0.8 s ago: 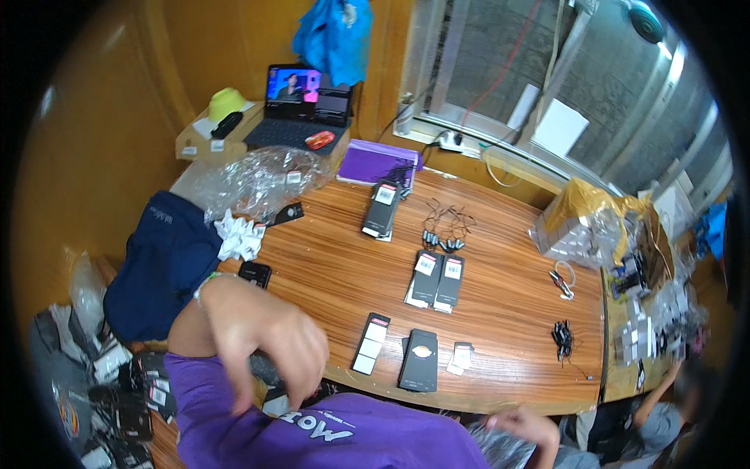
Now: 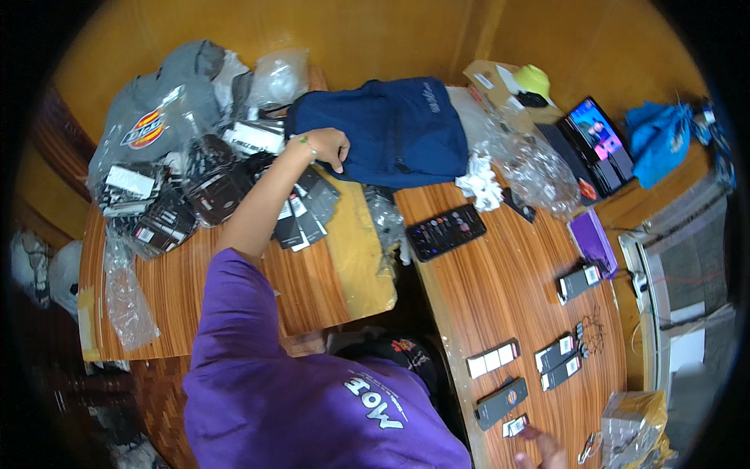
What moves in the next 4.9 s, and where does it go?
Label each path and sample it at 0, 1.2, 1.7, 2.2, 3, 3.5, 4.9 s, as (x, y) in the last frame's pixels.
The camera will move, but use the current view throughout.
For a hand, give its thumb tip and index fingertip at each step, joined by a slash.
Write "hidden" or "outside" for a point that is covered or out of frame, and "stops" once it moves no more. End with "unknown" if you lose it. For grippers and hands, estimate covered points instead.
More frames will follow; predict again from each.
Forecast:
navy blue backpack: (381, 131) (375, 129) (371, 118) (374, 123) (367, 140) (385, 125) (441, 175)
left hand: (339, 172)/(339, 161) (374, 185)/(376, 181) (375, 151)/(374, 147) (299, 105)/(296, 103) (316, 80)/(314, 78) (406, 108)/(400, 92) (401, 102)/(389, 104)
right hand: (524, 455)/(530, 434) (431, 264)/(435, 252) (391, 160)/(402, 157) (395, 160)/(401, 159) (379, 88)/(388, 88) (421, 23)/(428, 21) (405, 182)/(424, 105)

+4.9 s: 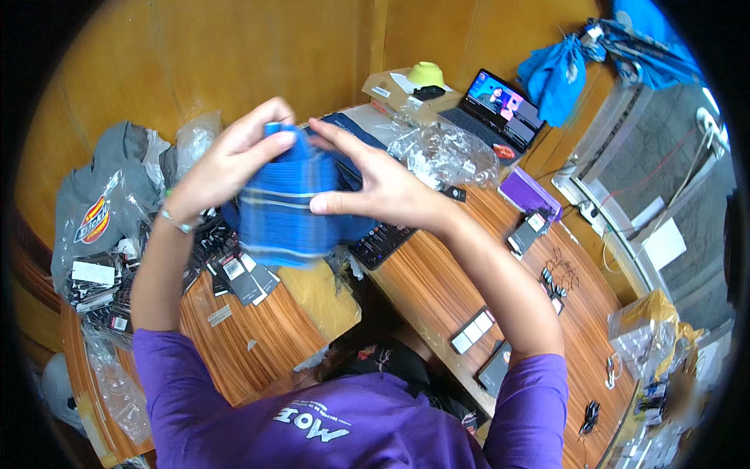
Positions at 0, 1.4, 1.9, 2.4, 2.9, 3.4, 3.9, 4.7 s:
blue plaid handkerchief: (289, 197) (576, 371) (574, 406) (594, 374) (575, 398) (592, 359) (511, 403) hidden
left hand: (295, 136)/(287, 141) (584, 384)/(598, 358) outside (579, 450)/outside (567, 420)/(551, 453) (577, 387)/(585, 400) (512, 461)/outside (417, 91)/(404, 73)
right hand: (317, 198)/(316, 132) (528, 386)/(597, 342) outside (639, 436)/(655, 389) (610, 446)/(617, 405) (598, 422)/(583, 380) (597, 428)/(538, 403) (628, 413)/(560, 384)

